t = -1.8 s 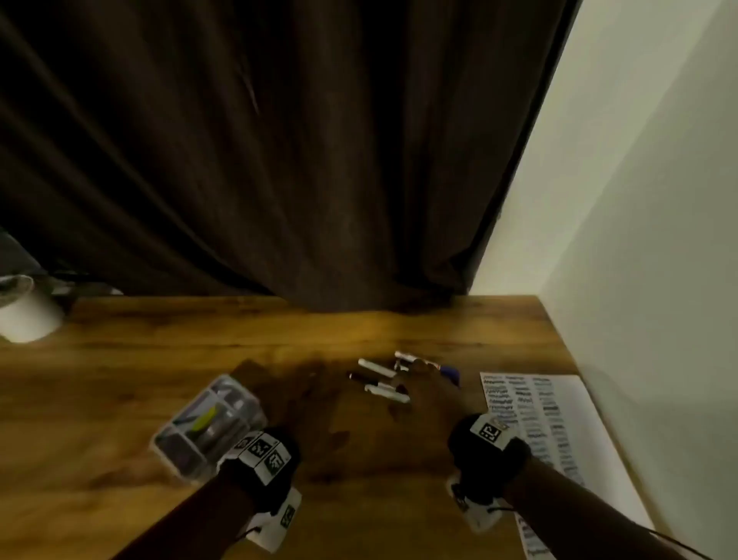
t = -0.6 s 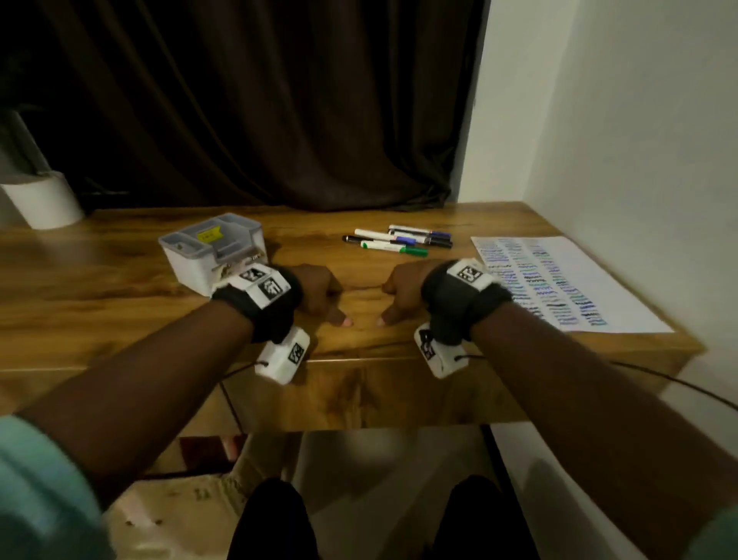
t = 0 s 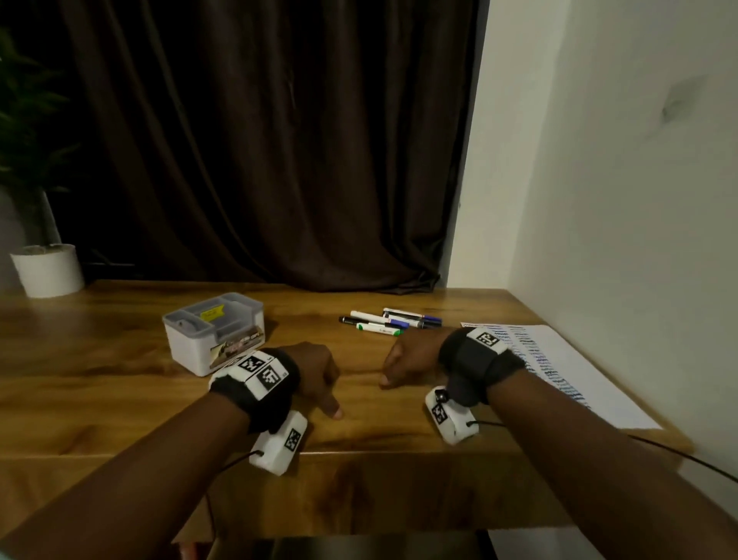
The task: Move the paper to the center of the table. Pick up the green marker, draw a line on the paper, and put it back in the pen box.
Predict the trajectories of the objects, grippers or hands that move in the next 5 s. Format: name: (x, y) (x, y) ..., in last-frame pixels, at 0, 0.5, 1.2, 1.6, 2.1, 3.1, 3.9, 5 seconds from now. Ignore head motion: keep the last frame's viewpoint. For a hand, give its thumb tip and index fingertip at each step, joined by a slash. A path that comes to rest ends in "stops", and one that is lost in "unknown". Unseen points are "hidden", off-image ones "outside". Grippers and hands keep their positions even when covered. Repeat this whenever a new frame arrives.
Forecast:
white paper with colored scribbles: (558, 369) (532, 363) (518, 326) (324, 343) (324, 391) (352, 380) stops
green marker with white barrel: (381, 329) (381, 329) (381, 329) (381, 329) (381, 329) (385, 331) (362, 251) (341, 293)
left hand: (341, 415)/(328, 390) (351, 412)/(342, 373) (436, 304)/(431, 310) (309, 317)/(310, 307) (284, 325)/(266, 295) (349, 404)/(334, 373) (327, 282)/(326, 275) (328, 296)/(332, 287)
right hand: (378, 382)/(389, 380) (502, 409)/(521, 377) (555, 359)/(540, 344) (365, 421)/(347, 391) (353, 434)/(340, 407) (387, 332)/(393, 322) (352, 259)/(352, 262) (333, 289)/(327, 292)

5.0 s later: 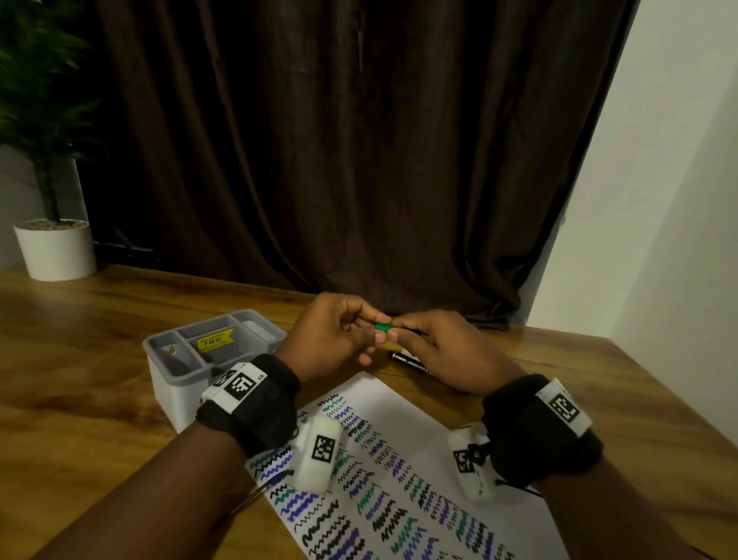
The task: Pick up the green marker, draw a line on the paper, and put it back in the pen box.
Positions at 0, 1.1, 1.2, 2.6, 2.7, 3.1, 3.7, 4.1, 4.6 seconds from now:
green marker with white barrel: (398, 330) (434, 353) (432, 340) (444, 346) (443, 349) (444, 361) stops
left hand: (380, 335)/(388, 324) (363, 309)/(365, 293) (360, 309)/(369, 297) (375, 384)/(384, 390) stops
right hand: (389, 328)/(379, 328) (421, 322)/(408, 309) (421, 317)/(403, 309) (420, 357)/(419, 361) (423, 365)/(421, 366) (432, 374)/(424, 375) stops

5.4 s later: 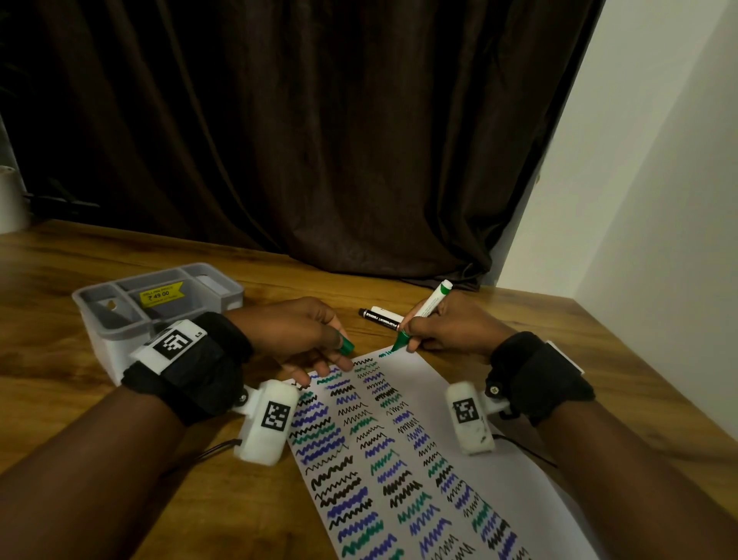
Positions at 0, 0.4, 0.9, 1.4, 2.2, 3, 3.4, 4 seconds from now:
green marker with white barrel: (422, 315) (443, 274) (420, 269) (396, 277) (371, 294) (293, 201) (96, 241) (104, 287)
left hand: (340, 340)/(347, 346) (348, 322)/(356, 326) (342, 270)/(348, 256) (348, 278)/(364, 269) (369, 286)/(371, 278) (172, 229)/(162, 175) (126, 350)/(95, 296) (99, 347)/(86, 282)
right hand: (406, 326)/(401, 330) (422, 277)/(411, 278) (418, 261)/(409, 265) (401, 284)/(390, 270) (373, 304)/(375, 295) (293, 197)/(296, 174) (81, 227)/(103, 223) (121, 247)/(140, 236)

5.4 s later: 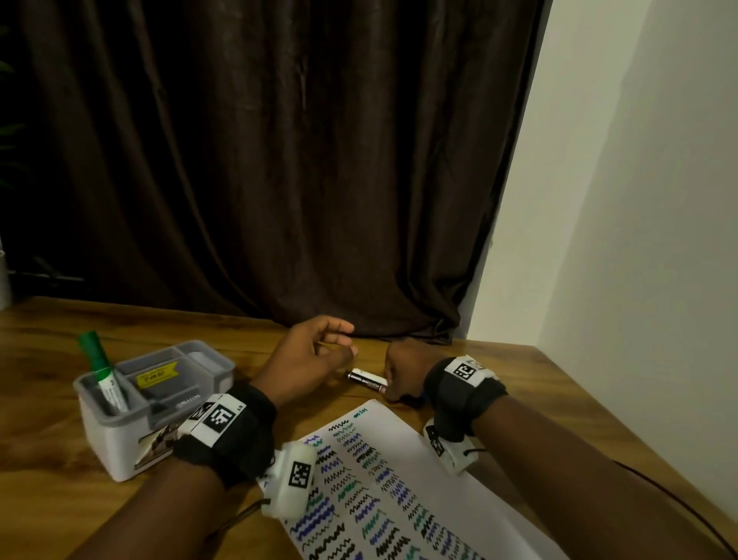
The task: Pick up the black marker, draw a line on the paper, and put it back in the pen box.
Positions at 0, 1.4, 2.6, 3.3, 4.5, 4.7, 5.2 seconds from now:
black marker: (377, 386) (388, 356) (395, 362) (387, 386) (391, 384) stops
left hand: (354, 349)/(353, 330) (362, 357)/(366, 351) (346, 389)/(343, 398) stops
right hand: (386, 396)/(394, 381) (369, 358)/(360, 350) (380, 368)/(375, 381) (375, 398)/(368, 400) (379, 397)/(373, 399) stops

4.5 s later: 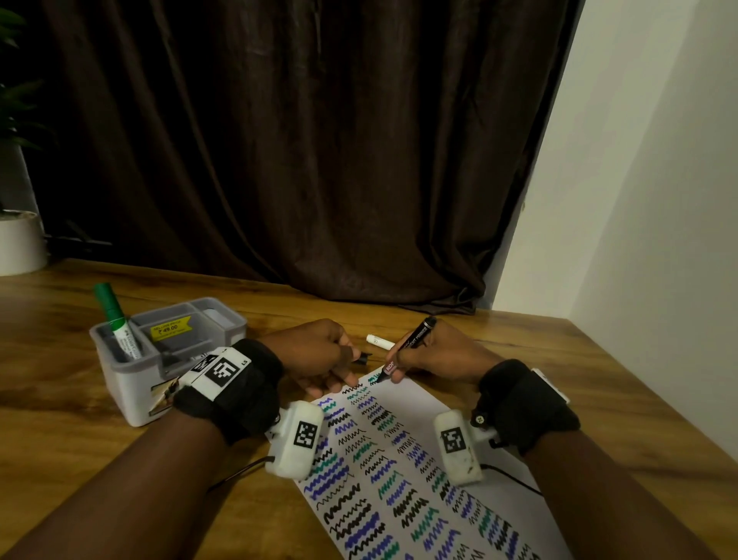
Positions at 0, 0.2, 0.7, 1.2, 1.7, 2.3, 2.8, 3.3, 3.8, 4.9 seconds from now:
black marker: (407, 348) (408, 347) (410, 346) (413, 345) (415, 343) (425, 295) (421, 296) (392, 304) (391, 305) (91, 263)
left hand: (358, 350)/(355, 357) (358, 350)/(355, 357) (358, 350)/(355, 359) (357, 351)/(355, 357) (357, 351)/(355, 358) (355, 298)/(357, 299) (354, 296)/(357, 297) (377, 303)/(383, 310) (371, 303)/(376, 311) (89, 213)/(84, 226)
right hand: (394, 360)/(388, 362) (394, 357)/(390, 358) (397, 355)/(393, 359) (400, 353)/(396, 359) (400, 351)/(397, 355) (414, 292)/(408, 289) (414, 290)/(407, 289) (391, 311)/(382, 300) (388, 314)/(379, 299) (377, 378)/(377, 376)

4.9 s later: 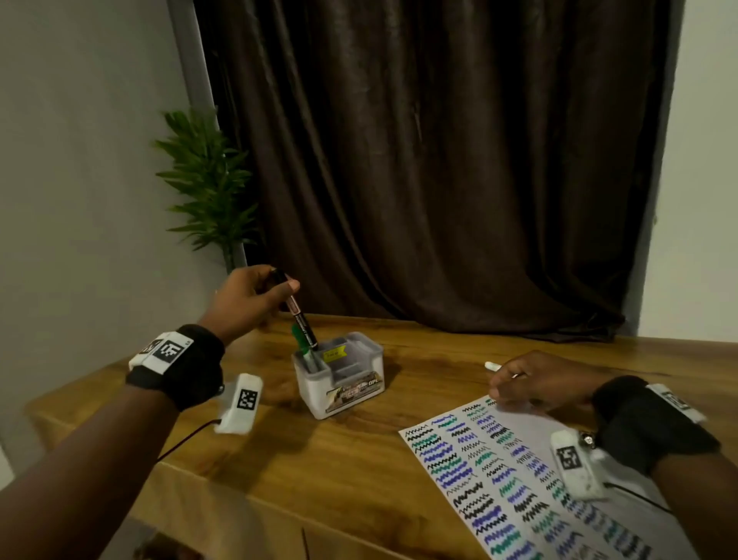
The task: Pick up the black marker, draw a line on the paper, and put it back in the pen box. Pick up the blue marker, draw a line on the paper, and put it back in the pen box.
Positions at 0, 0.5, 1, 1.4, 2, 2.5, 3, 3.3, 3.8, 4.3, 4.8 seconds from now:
black marker: (296, 312) (306, 348) (303, 352) stops
blue marker with white barrel: (498, 369) (498, 369) (498, 369) (498, 369) (497, 362) (429, 300) (475, 327) (493, 331) (498, 338) (495, 340) (522, 359)
left hand: (295, 283)/(292, 291) (314, 340)/(305, 336) (397, 270)/(393, 266) (485, 320)/(479, 317) (481, 347)/(477, 347) (470, 314)/(481, 324) (493, 337)/(497, 336) (493, 337)/(497, 334) (493, 340)/(496, 340) (493, 343)/(494, 340) (472, 370)/(474, 376)
right hand: (489, 395)/(490, 395) (488, 395)/(488, 393) (517, 356)/(514, 360) (539, 372)/(543, 377) (535, 390)/(553, 383) (481, 334)/(483, 341) (507, 338)/(496, 328) (503, 342)/(502, 335) (494, 345)/(503, 350) (494, 346)/(495, 347) (530, 350)/(519, 342)

